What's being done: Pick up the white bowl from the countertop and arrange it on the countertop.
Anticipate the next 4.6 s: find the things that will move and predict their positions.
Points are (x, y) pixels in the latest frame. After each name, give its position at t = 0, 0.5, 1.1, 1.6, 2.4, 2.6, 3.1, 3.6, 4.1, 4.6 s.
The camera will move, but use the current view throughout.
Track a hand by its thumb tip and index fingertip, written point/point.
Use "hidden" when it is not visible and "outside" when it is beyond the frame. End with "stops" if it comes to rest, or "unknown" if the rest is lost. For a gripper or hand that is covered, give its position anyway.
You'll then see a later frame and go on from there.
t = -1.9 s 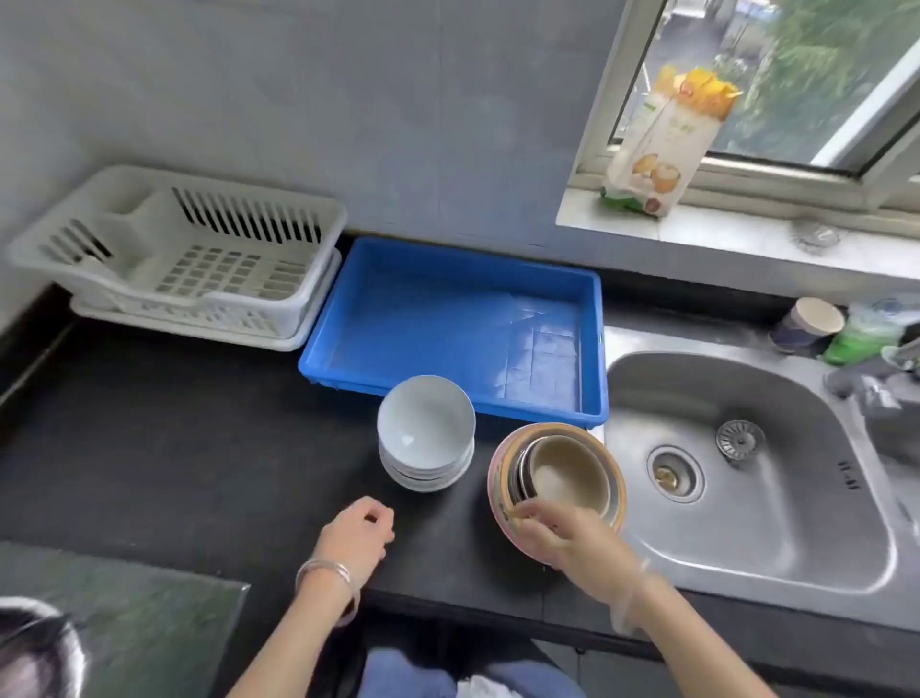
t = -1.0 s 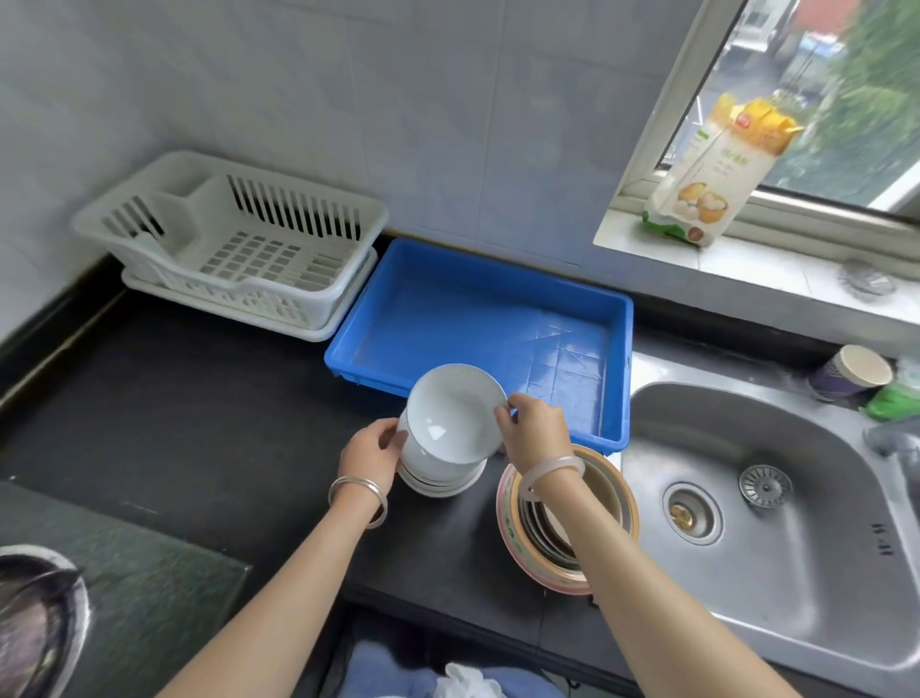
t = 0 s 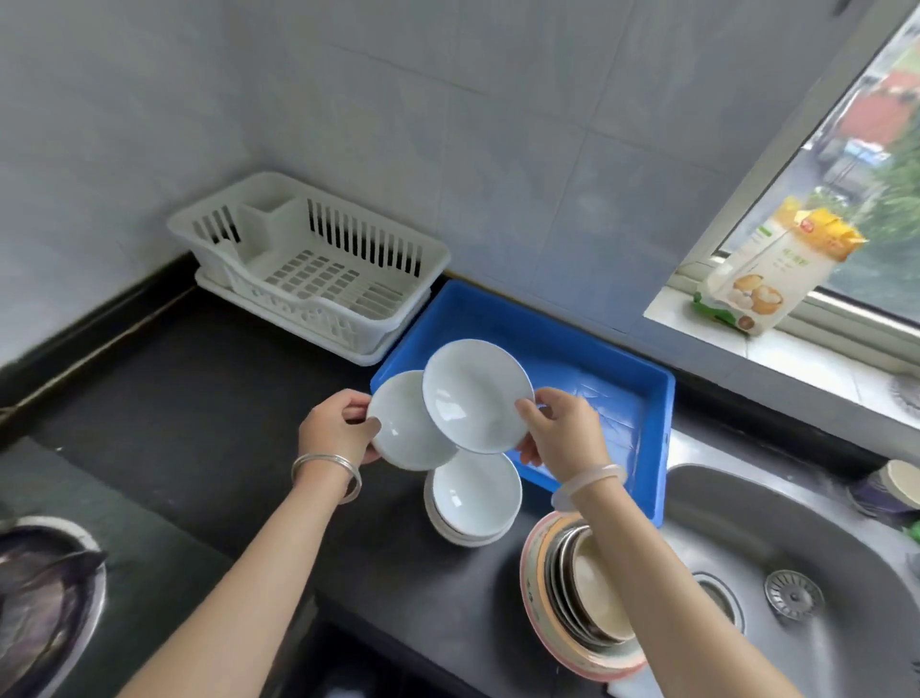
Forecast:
small white bowl: (477, 394) (290, 351) (211, 334) (199, 330) (174, 311) (171, 309) (164, 306) stops
small white bowl: (413, 420) (214, 396) (114, 372) (108, 365) (98, 357) stops
left hand: (375, 423)/(382, 407) (175, 418)/(168, 402) (90, 401)/(74, 394) (92, 393)/(72, 389) (85, 382)/(75, 383) (85, 380)/(74, 382) (93, 381)/(70, 379) (201, 394)/(200, 385) (439, 467)/(440, 449) (428, 471)/(440, 458)
right hand: (526, 405)/(520, 424) (330, 349)/(322, 356) (244, 336)/(240, 337) (227, 332)/(231, 336) (194, 325)/(208, 322) (191, 322)/(205, 318) (184, 314)/(196, 318) (268, 309)/(256, 315) (500, 459)/(500, 449) (514, 467)/(521, 474)

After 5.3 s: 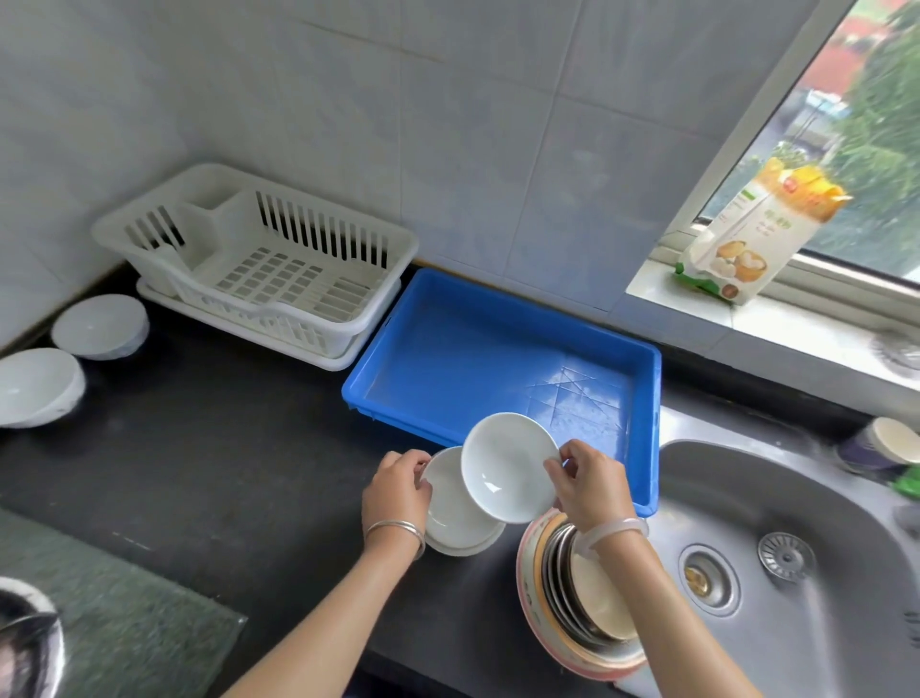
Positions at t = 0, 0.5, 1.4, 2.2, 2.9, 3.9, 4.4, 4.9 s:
small white bowl: (510, 466) (462, 409) (206, 376) (190, 374) (167, 357) stops
small white bowl: (457, 499) (380, 435) (92, 437) (90, 434) (93, 425) stops
left hand: (422, 474)/(429, 459) (336, 436)/(340, 414) (59, 475)/(48, 459) (78, 472)/(66, 465) (84, 461)/(70, 456) (220, 460)/(224, 445) (415, 505)/(419, 471) (414, 512)/(415, 482)
right hand: (549, 458)/(556, 470) (502, 408)/(509, 422) (240, 368)/(240, 373) (205, 389)/(232, 376) (185, 373)/(211, 360) (327, 375)/(315, 385) (497, 489)/(502, 482) (511, 480)/(510, 478)

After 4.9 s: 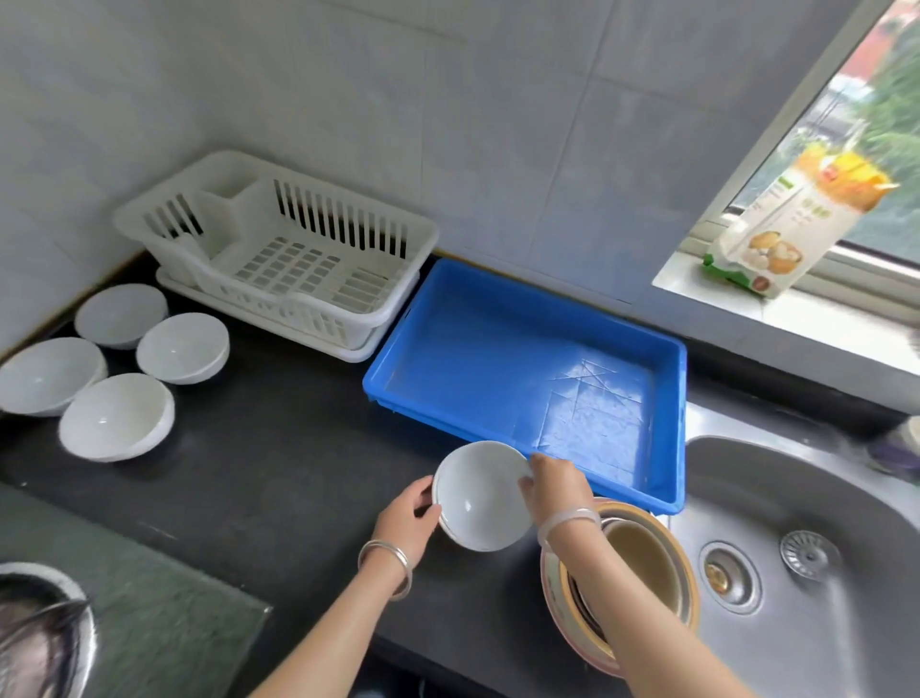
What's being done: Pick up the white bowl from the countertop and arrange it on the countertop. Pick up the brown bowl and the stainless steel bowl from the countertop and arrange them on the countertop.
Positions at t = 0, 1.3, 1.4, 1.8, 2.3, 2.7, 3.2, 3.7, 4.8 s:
shallow white bowl: (483, 495) (334, 405) (309, 399) (277, 391) (269, 391) (254, 384) stops
larger cream-white bowl: hidden (248, 467) (225, 469) (189, 471) (192, 470) (191, 467) (186, 465) stops
left hand: (437, 507)/(438, 476) (214, 510)/(195, 487) (195, 511)/(174, 493) (167, 515)/(145, 503) (170, 515)/(170, 501) (172, 510)/(173, 499) (167, 509)/(158, 507) (302, 510)/(295, 490) (601, 547)/(606, 529)
right hand: (534, 475)/(533, 474) (372, 401)/(375, 397) (349, 397)/(348, 391) (315, 395)/(314, 388) (301, 399)/(307, 396) (285, 399)/(290, 392) (279, 390)/(294, 392) (412, 419)/(400, 432) (678, 558)/(686, 559)

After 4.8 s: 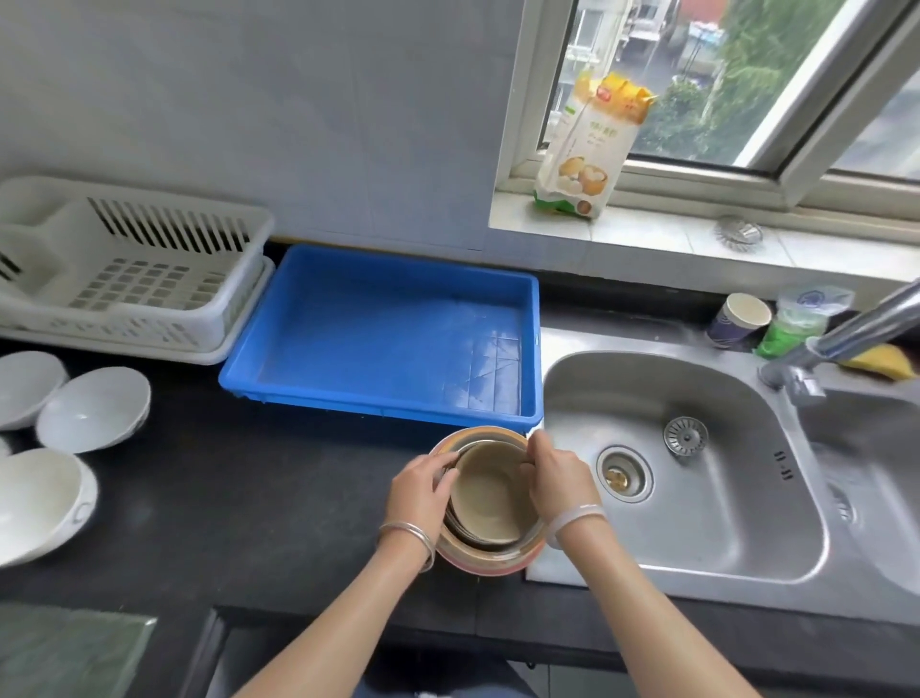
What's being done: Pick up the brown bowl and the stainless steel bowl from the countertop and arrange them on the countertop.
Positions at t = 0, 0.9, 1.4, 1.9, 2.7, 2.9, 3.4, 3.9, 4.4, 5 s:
brown bowl: (493, 491) (522, 462) (488, 399) (293, 403) (181, 434) stops
brown bowl: hidden (484, 502) (435, 444) (236, 484) (143, 526) (143, 525) (136, 525) (127, 527) stops
stainless steel bowl: hidden hidden (492, 496) (492, 496) (492, 496) (492, 496) (492, 496) (492, 496) (492, 496) (520, 469)
left hand: (453, 466)/(460, 450) (457, 462)/(459, 470) (386, 440)/(386, 446) (180, 513)/(177, 519) (88, 566)/(81, 567) (86, 558)/(77, 557) (74, 555)/(84, 544) (274, 472)/(280, 455) (448, 477)/(448, 450) (453, 465)/(453, 461)
right hand: (529, 458)/(534, 456) (553, 448)/(548, 445) (523, 405)/(512, 400) (333, 402)/(332, 396) (221, 421)/(230, 410) (221, 422)/(231, 412) (224, 414)/(230, 414) (413, 415)/(408, 420) (519, 463)/(521, 458) (554, 452)/(564, 456)

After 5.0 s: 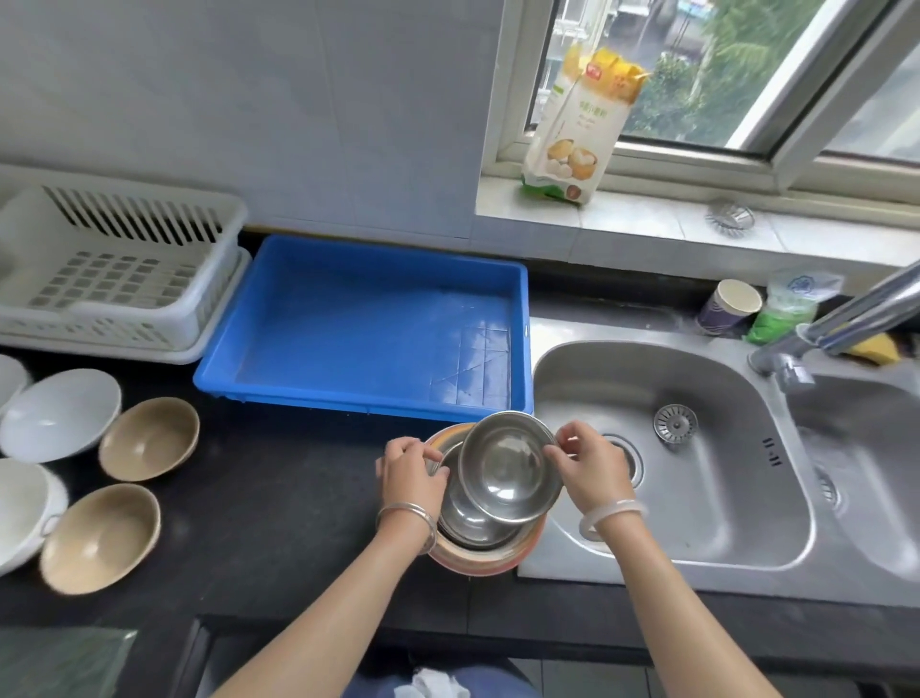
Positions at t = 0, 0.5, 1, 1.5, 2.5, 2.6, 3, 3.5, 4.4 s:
stainless steel bowl: (510, 466) (526, 457) (465, 421) (295, 443) (246, 456) (247, 455) (239, 455) stops
stainless steel bowl: (474, 507) (476, 495) (395, 462) (238, 541) (211, 558) (212, 557) (208, 557) (198, 560) (198, 560)
left hand: (442, 464)/(442, 460) (438, 460)/(439, 460) (344, 463)/(340, 460) (183, 576)/(173, 576) (152, 594)/(153, 576) (152, 593)/(152, 576) (135, 585)/(139, 569) (297, 494)/(300, 477) (433, 485)/(429, 467)
right hand: (545, 449)/(555, 453) (563, 448)/(573, 451) (503, 413)/(504, 409) (335, 423)/(334, 420) (286, 439)/(286, 434) (286, 438)/(287, 434) (285, 431)/(288, 428) (438, 423)/(434, 425) (534, 468)/(534, 466)

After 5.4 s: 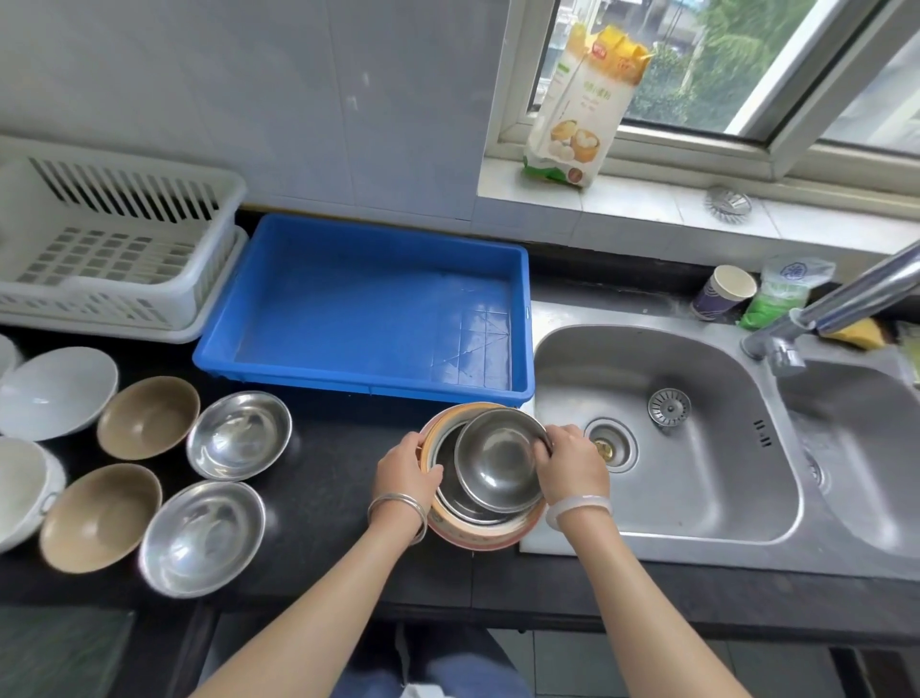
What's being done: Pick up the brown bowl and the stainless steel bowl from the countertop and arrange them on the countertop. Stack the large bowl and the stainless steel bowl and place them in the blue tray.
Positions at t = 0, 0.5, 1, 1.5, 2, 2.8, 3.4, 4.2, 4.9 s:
stainless steel bowl: (502, 459) (521, 452) (535, 445) (475, 397) (349, 431) (343, 437) stops
stainless steel bowl: (466, 494) (466, 494) (478, 475) (414, 458) (325, 551) (314, 555) (314, 547) stops
left hand: (442, 461)/(432, 443) (439, 459)/(436, 428) (442, 429)/(444, 427) (352, 449)/(357, 439) (268, 553)/(275, 540) (261, 556)/(266, 546) (263, 529)/(267, 512) (417, 467)/(418, 455) (422, 447)/(436, 435)
right hand: (543, 437)/(542, 447) (559, 439)/(564, 463) (572, 433)/(569, 452) (502, 384)/(500, 386) (386, 403)/(378, 407) (377, 424)/(373, 426) (403, 398)/(397, 389) (525, 457)/(528, 460) (554, 463)/(550, 465)

